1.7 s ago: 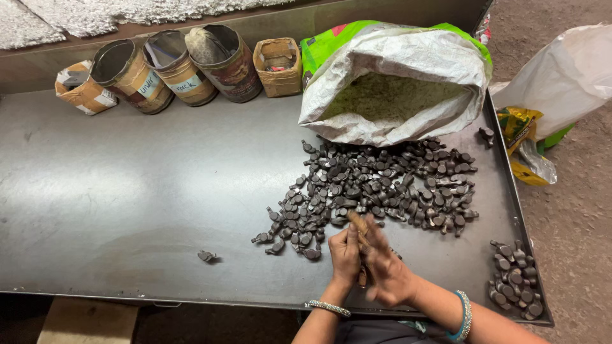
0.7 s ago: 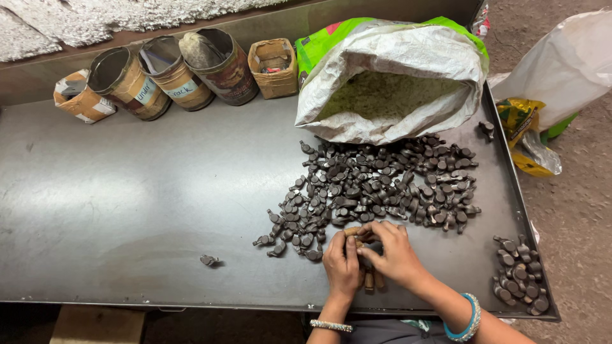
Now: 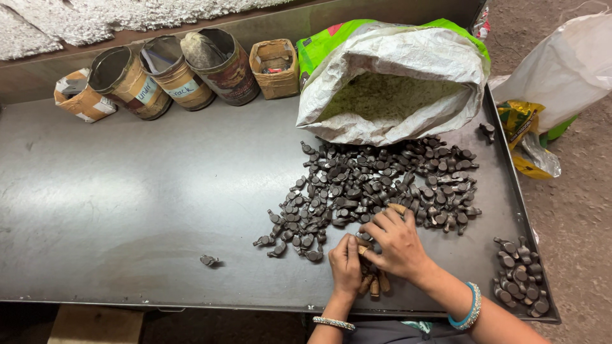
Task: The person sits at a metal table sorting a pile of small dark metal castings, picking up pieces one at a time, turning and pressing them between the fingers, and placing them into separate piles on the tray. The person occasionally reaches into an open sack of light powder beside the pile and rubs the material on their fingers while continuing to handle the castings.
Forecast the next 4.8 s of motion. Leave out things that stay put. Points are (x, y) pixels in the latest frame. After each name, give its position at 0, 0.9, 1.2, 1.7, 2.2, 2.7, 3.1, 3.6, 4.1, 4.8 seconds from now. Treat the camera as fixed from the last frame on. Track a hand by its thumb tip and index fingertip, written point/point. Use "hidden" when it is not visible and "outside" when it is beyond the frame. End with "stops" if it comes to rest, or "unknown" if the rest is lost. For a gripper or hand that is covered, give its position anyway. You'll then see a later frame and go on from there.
handful of dark metal castings: (367, 262) (395, 261) (371, 263) (377, 256) (358, 246) (369, 249) (378, 252) (390, 255) (379, 260) (385, 265)
left hand: (353, 235)/(362, 244) (323, 236)/(340, 226) (337, 230)/(344, 222) (361, 246)/(359, 222) (359, 245)/(348, 215) (369, 252)/(357, 190) (357, 255)/(349, 229) (354, 275)/(360, 260) (361, 231)/(374, 230) (357, 224)/(383, 233)
right hand: (364, 249)/(365, 230) (367, 301)/(352, 285) (369, 270)/(363, 251) (369, 272)/(367, 234) (365, 259)/(355, 229) (370, 262)/(365, 251) (376, 293)/(360, 242) (395, 263)/(390, 237) (384, 254)/(382, 238) (401, 286)/(379, 235)

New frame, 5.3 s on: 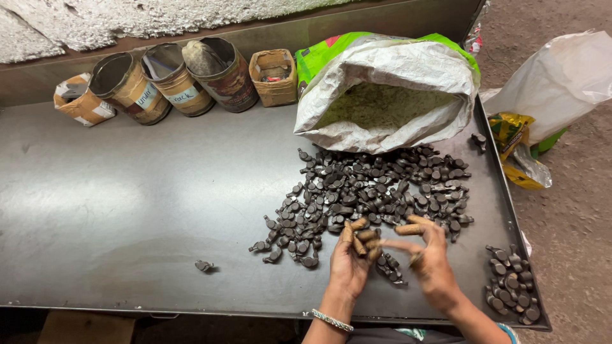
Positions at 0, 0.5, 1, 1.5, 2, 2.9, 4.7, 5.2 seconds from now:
left hand: (343, 222)/(363, 218) (348, 225)/(370, 221) (349, 225)/(365, 224) (364, 218)/(373, 244) (349, 147)/(344, 128) (363, 183)/(366, 155) unknown
right hand: (409, 260)/(384, 240) (373, 279)/(367, 240) (425, 231)/(380, 227) (381, 268)/(368, 240) (392, 142)/(395, 130) (346, 169)/(354, 155) unknown

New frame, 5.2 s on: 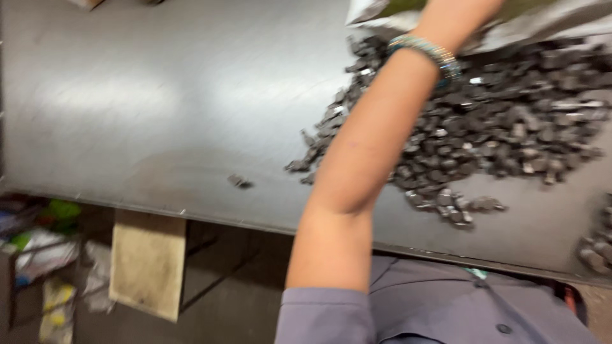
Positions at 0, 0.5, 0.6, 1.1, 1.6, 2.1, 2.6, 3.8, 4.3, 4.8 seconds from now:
small dark metal casting: hidden hidden hidden hidden hidden hidden hidden (464, 212) (473, 199) (465, 200)

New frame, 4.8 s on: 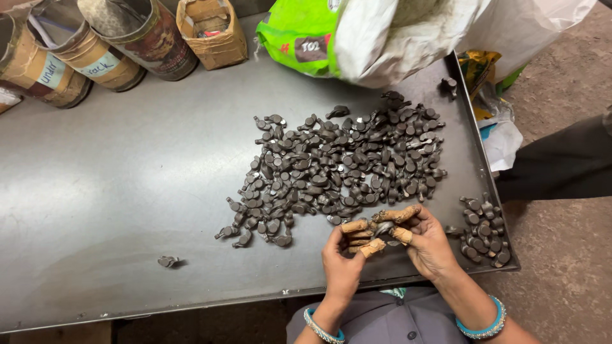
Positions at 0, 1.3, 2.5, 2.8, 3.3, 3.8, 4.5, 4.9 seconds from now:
small dark metal casting: (383, 228) (374, 245) hidden hidden hidden hidden hidden hidden
left hand: (375, 244)/(362, 226) (355, 232)/(358, 234) (358, 255)/(346, 230) (364, 246)/(353, 228) (359, 226)/(362, 218) (352, 219)/(359, 216) (357, 224)/(367, 225) (367, 199)/(370, 191)
right hand: (395, 227)/(399, 210) (384, 246)/(380, 234) (400, 234)/(393, 207) (399, 233)/(415, 203) (395, 235)/(415, 198) (415, 221)/(401, 210) (408, 223)/(388, 218) (418, 227)/(402, 222)

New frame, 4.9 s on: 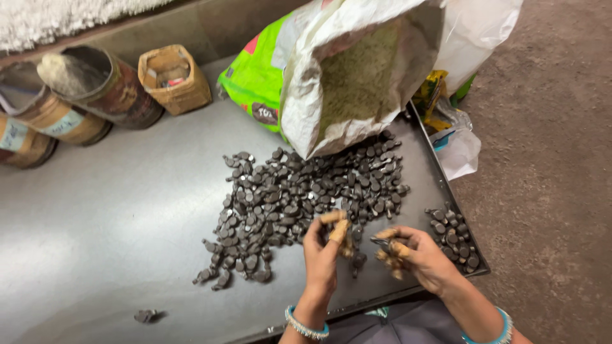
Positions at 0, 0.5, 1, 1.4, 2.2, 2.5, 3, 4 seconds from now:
white and green woven sack: (335, 75) (310, 55) (270, 58) (299, 90) stops
small dark metal casting: (382, 244) (500, 226) hidden hidden hidden hidden hidden hidden
small dark metal casting: hidden hidden hidden (358, 235) (362, 237) (350, 245) (356, 249) (420, 245)
left hand: (343, 222)/(345, 213) (297, 66)/(289, 34) (293, 71)/(255, 53) (302, 173)/(294, 156) (347, 252)/(339, 235) (341, 247)/(340, 229) (344, 257)/(341, 242) (323, 257)/(313, 227)
right hand: (396, 242)/(381, 238) (506, 223)/(495, 221) (491, 230)/(497, 226) (515, 184)/(518, 178) (372, 240)/(368, 219) (361, 243)/(357, 230) (367, 255)/(361, 238) (431, 253)/(428, 234)

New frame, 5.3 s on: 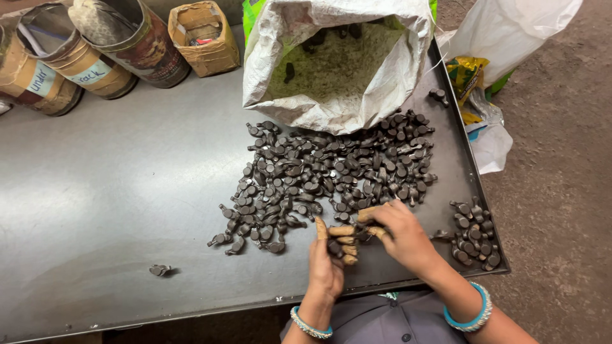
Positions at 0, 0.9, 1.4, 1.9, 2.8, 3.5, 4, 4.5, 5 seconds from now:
handful of dark metal castings: (335, 247) (345, 245) (352, 258) (348, 256) (326, 244) (335, 253) (314, 252) (334, 253) (332, 256)
small dark metal casting: (361, 232) (387, 230) (378, 235) (370, 237) hidden hidden hidden hidden hidden
small dark metal casting: hidden hidden hidden hidden (390, 234) (374, 228) hidden hidden hidden
small dark metal casting: hidden hidden hidden hidden hidden hidden (361, 240) (391, 230) (391, 230)
left hand: (321, 224)/(344, 231) (369, 245)/(362, 233) (361, 242)/(357, 238) (344, 231)/(356, 232) (345, 242)/(343, 227) (338, 229)/(350, 231) (325, 229)/(329, 218) (352, 239)/(353, 225) (349, 239)/(354, 231)
right hand: (373, 234)/(366, 219) (395, 227)/(390, 208) (385, 231)/(377, 223) (378, 233)/(375, 229) (401, 229)/(375, 219) (384, 232)/(375, 219) (368, 246)/(363, 230) (399, 226)/(384, 215) (399, 226)/(387, 213)

